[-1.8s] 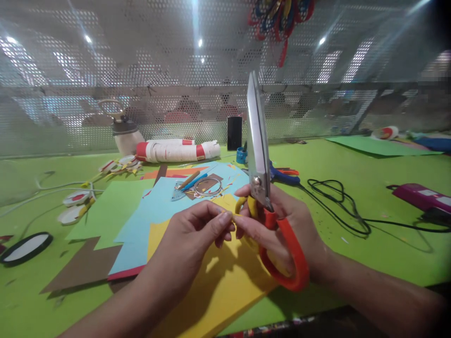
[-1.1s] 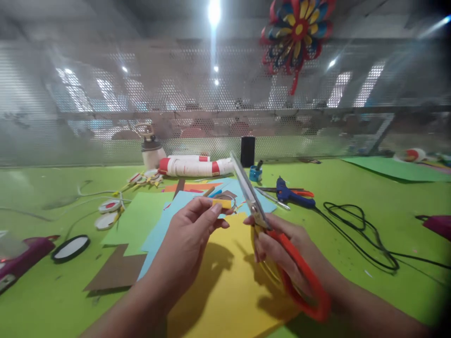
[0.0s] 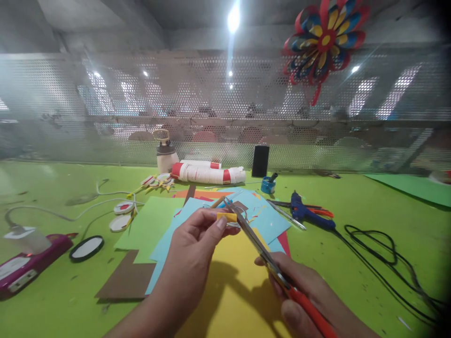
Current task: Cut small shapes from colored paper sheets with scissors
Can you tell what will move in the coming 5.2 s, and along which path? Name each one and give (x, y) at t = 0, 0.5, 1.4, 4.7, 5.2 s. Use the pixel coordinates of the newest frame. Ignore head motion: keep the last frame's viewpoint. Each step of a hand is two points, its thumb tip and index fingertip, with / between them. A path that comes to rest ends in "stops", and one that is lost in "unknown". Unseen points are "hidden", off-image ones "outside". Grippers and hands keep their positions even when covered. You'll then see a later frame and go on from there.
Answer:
left hand: (228, 218)/(230, 223) (229, 217)/(231, 222) (229, 218)/(232, 222) (236, 226)/(235, 236) (234, 226)/(233, 236)
right hand: (280, 306)/(254, 266) (281, 303)/(254, 267) (276, 295)/(256, 269) unknown

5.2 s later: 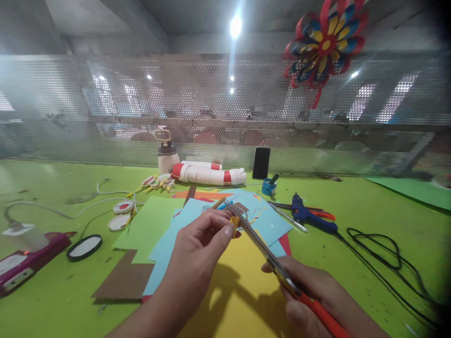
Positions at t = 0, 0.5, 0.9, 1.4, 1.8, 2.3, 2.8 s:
large scissors with red and yellow handles: hidden (283, 276) (283, 273) (286, 256) (304, 244) (294, 255) (295, 252)
small yellow paper piece: (235, 223) (234, 223) (234, 223) (237, 225) (269, 270) (270, 274) (269, 267)
left hand: (236, 225)/(235, 235) (238, 225)/(235, 235) (237, 226)/(234, 237) (241, 227)/(238, 237) (275, 271)/(268, 278) stops

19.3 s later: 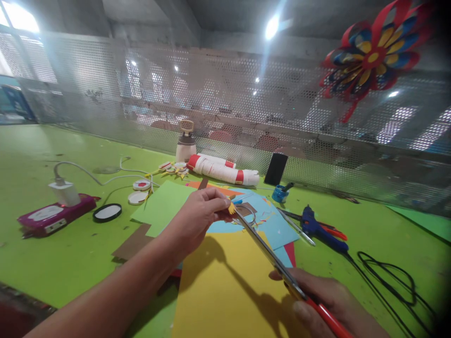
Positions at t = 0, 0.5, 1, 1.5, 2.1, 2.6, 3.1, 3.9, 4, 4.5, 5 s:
large scissors with red and yellow handles: hidden (292, 280) (290, 275) (289, 270) (296, 274) (302, 266) (299, 266) stops
small yellow paper piece: (232, 208) (232, 208) (230, 202) (248, 214) (265, 218) (273, 211) (271, 211) (266, 212) stops
left hand: (236, 202)/(228, 206) (237, 203)/(229, 208) (234, 197)/(227, 202) (250, 208)/(247, 217) (271, 221)/(267, 225) (280, 213)/(273, 222) (278, 211)/(270, 220) (272, 212)/(265, 218) stops

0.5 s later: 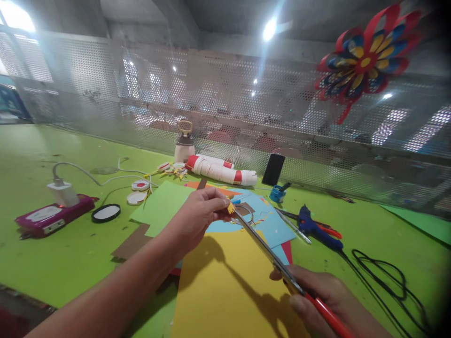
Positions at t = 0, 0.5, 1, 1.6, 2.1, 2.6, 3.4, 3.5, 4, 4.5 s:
large scissors with red and yellow handles: (288, 276) (287, 271) (285, 267) (292, 270) (298, 262) (295, 262) stops
small yellow paper piece: (230, 207) (229, 201) (246, 213) (263, 216) (270, 210) (268, 210) (264, 211) stops
left hand: (236, 203)/(227, 207) (233, 196)/(225, 201) (248, 207)/(245, 216) (268, 219)/(264, 223) (277, 211)/(270, 221) (275, 210)/(267, 218) (270, 211)/(263, 217) stops

